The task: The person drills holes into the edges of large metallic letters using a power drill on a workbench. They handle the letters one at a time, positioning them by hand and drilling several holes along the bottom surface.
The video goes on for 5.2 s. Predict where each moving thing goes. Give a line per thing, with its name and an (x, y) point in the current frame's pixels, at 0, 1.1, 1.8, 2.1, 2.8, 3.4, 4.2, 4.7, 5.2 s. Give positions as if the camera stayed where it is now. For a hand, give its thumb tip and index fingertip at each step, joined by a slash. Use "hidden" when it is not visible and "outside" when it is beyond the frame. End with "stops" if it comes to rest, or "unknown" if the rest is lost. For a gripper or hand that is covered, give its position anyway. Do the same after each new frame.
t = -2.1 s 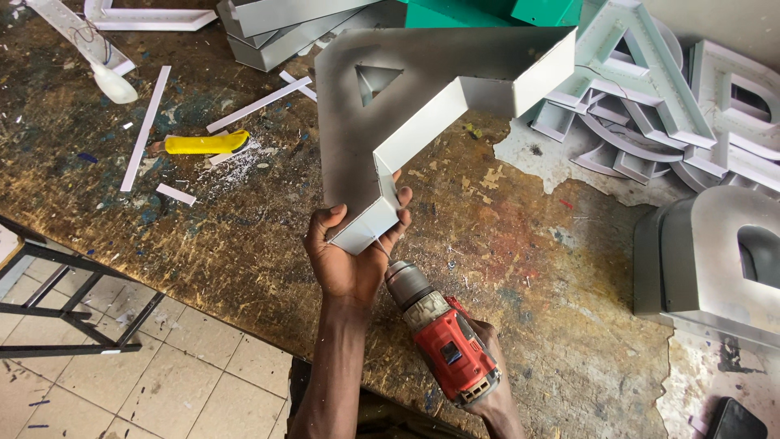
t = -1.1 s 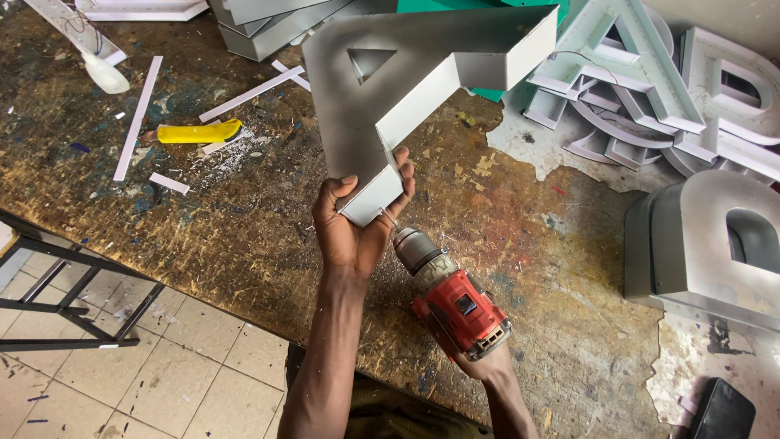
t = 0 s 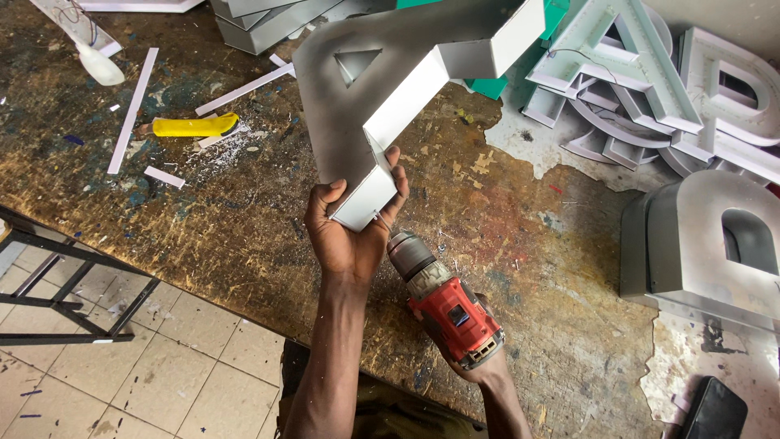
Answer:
silver metal letter A: (384, 79) (387, 78) (384, 77) (381, 78) (400, 93) (371, 94) (384, 70) (399, 77) (392, 95)
red cordless power drill: (448, 306) (449, 313) (450, 313) (449, 314) (444, 314) (429, 319) (446, 308) (459, 299) (452, 302)
left hand: (344, 184)/(360, 142) (341, 186)/(367, 148) (340, 189)/(366, 147) (338, 190)/(363, 148) (346, 193)/(377, 159) (332, 194)/(365, 159) (342, 194)/(371, 153) (351, 201)/(377, 160) (345, 195)/(376, 162)
right hand: (434, 330)/(429, 318) (437, 336)/(442, 340) (438, 336)/(445, 319) (438, 338)/(444, 325) (439, 335)/(448, 309) (423, 340)/(440, 309) (477, 298)/(435, 296) (455, 327)/(462, 335) (440, 332)/(441, 335)

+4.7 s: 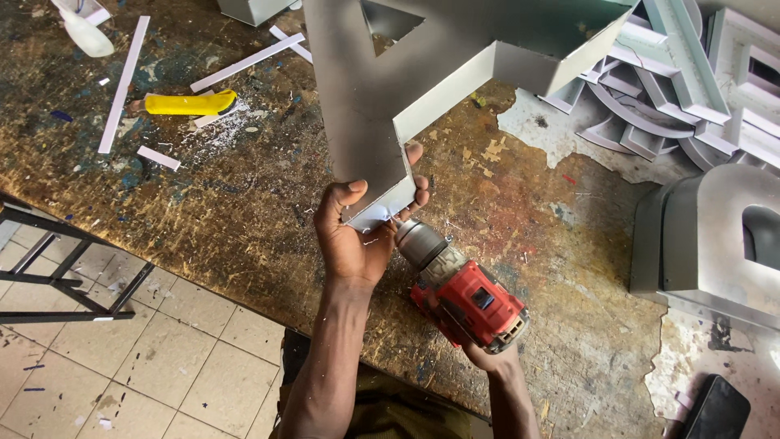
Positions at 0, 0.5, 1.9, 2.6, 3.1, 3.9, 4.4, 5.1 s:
silver metal letter A: (417, 55) (408, 75) (415, 62) (411, 59) (430, 55) (440, 91) stops
red cordless power drill: (467, 291) (460, 295) (439, 288) (432, 301) (466, 292) (486, 317) (479, 318) (454, 294)
left hand: (360, 191)/(389, 146) (355, 186)/(387, 149) (368, 184)/(391, 142) (362, 176)/(394, 141) (380, 187)/(396, 141) (338, 142)/(384, 138) (319, 127)/(383, 134) (334, 129)/(379, 135)
right hand: (462, 321)/(469, 328) (446, 325)/(448, 327) (423, 317)/(447, 323) (425, 323)/(431, 332) (441, 307)/(444, 303) (469, 328)/(471, 325) (472, 351)/(474, 348) (445, 340)/(448, 338)

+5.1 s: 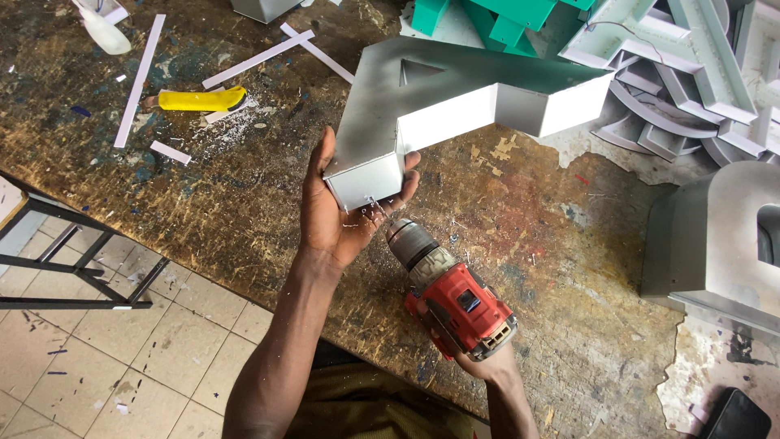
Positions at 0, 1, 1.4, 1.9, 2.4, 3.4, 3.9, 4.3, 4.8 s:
silver metal letter A: (435, 90) (433, 101) (423, 95) (389, 132) (381, 135) (352, 135) (345, 112) (361, 105) (361, 109)
red cordless power drill: (457, 296) (450, 287) (461, 298) (538, 307) (533, 309) (533, 313) (504, 320) (493, 315) (488, 308)
left hand: (330, 127)/(378, 133) (353, 153)/(400, 153) (322, 140)/(382, 142) (297, 171)/(327, 156) (293, 190)/(349, 168) (364, 167)/(408, 143) (378, 139)/(413, 131) (406, 127)/(439, 133) (410, 129)/(439, 129)
right hand: (446, 343)/(449, 340) (418, 307)/(427, 297) (448, 331)/(452, 323) (490, 301)/(489, 291) (492, 305)/(492, 290) (491, 307)/(490, 289) (537, 313)/(471, 298) (515, 329)/(518, 320) (468, 330)/(491, 333)

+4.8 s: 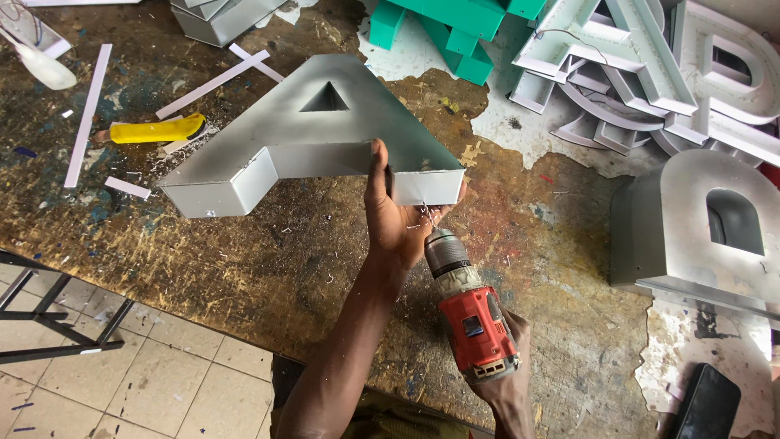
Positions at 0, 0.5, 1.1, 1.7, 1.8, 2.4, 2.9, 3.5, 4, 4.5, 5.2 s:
silver metal letter A: (322, 129) (324, 131) (335, 133) (332, 135) (330, 135) (329, 135) (327, 136) (326, 136) (326, 137) (331, 138) (335, 138)
left hand: (374, 147)/(403, 143) (380, 149)/(405, 145) (404, 155)/(416, 155) (401, 158)/(410, 154) (399, 156)/(410, 152) (398, 160)/(404, 157) (395, 159)/(408, 158) (390, 158)/(408, 153) (389, 159)/(406, 153) (389, 165)/(411, 162) (387, 164)/(421, 147)
right hand: (452, 336)/(475, 336) (454, 328)/(466, 322) (477, 327)/(475, 314) (477, 326)/(479, 319) (478, 327)/(478, 317) (477, 329)/(481, 319) (477, 329)/(475, 296) (473, 322)/(471, 309) (471, 323)/(469, 307) (472, 318)/(464, 289) (468, 322)/(476, 318)

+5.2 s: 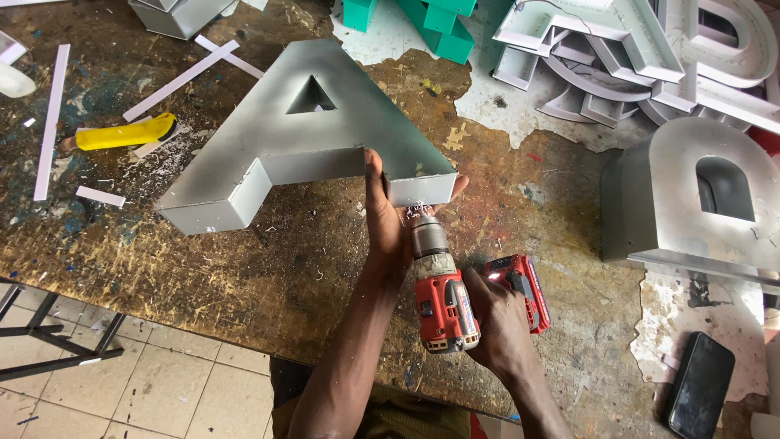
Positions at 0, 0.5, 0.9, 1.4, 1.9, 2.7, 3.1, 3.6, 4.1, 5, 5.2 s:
silver metal letter A: (311, 133) (308, 136) (312, 129) (311, 135) (310, 135) (315, 141) (315, 133) (308, 133) (328, 120) (369, 145) (340, 125)
red cordless power drill: (451, 293) (441, 285) (467, 277) (480, 283) (475, 294) (455, 292) (464, 278) (458, 282) (513, 326) (567, 254) (567, 254)
left hand: (366, 157)/(402, 136) (375, 159)/(400, 142) (381, 156)/(405, 152) (379, 155)/(402, 158) (374, 154)/(404, 139) (376, 157)/(408, 136) (386, 156)/(413, 149) (376, 152)/(405, 147) (375, 145)/(415, 147) (267, 206)/(318, 202) (267, 199)/(265, 178)
right hand: (462, 311)/(469, 307) (450, 310)/(451, 292) (465, 303)/(464, 265) (479, 300)/(476, 293) (477, 307)/(481, 308) (461, 314)/(462, 301) (458, 303)/(462, 278) (459, 308)/(456, 276) (523, 332)/(528, 298) (534, 248)/(534, 245) (527, 249)/(531, 243)

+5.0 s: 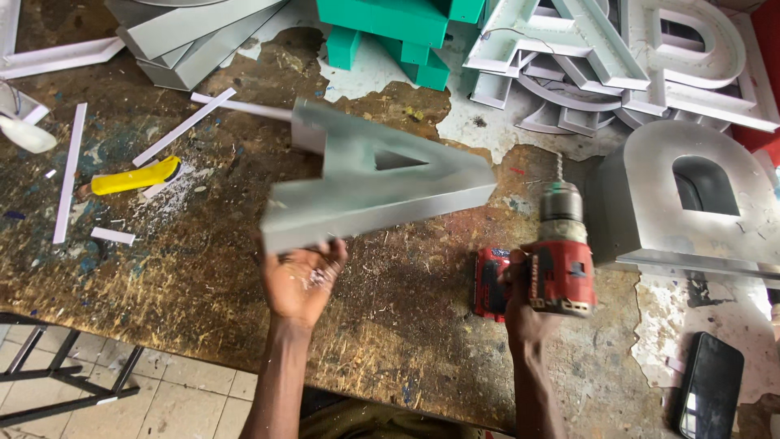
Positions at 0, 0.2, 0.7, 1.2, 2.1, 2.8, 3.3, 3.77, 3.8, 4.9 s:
silver metal letter A: (356, 171) (329, 154) (342, 157) (285, 178) (254, 163) (251, 164) (266, 164) (265, 159) (267, 157) (314, 117)
red cordless power drill: (552, 261) (552, 261) (553, 260) (551, 261) (552, 259) (527, 270) (530, 272) (509, 283) (507, 286) (456, 332)
left hand: (264, 232)/(311, 226) (263, 226)/(263, 207) (379, 188)/(364, 206) (254, 223)/(248, 219) (284, 217)/(309, 207) (285, 223)/(308, 207) (320, 211)/(345, 195) (341, 189)/(353, 177) (341, 187)/(353, 174) (319, 194)/(340, 180)
right hand: (519, 257)/(520, 255) (514, 258)/(517, 252) (515, 257)/(518, 253) (513, 261)/(518, 253) (510, 261)/(517, 251) (478, 279)/(490, 267) (472, 280)/(483, 276) (471, 305)/(484, 288) (471, 308)/(484, 291) (451, 331)/(451, 315)

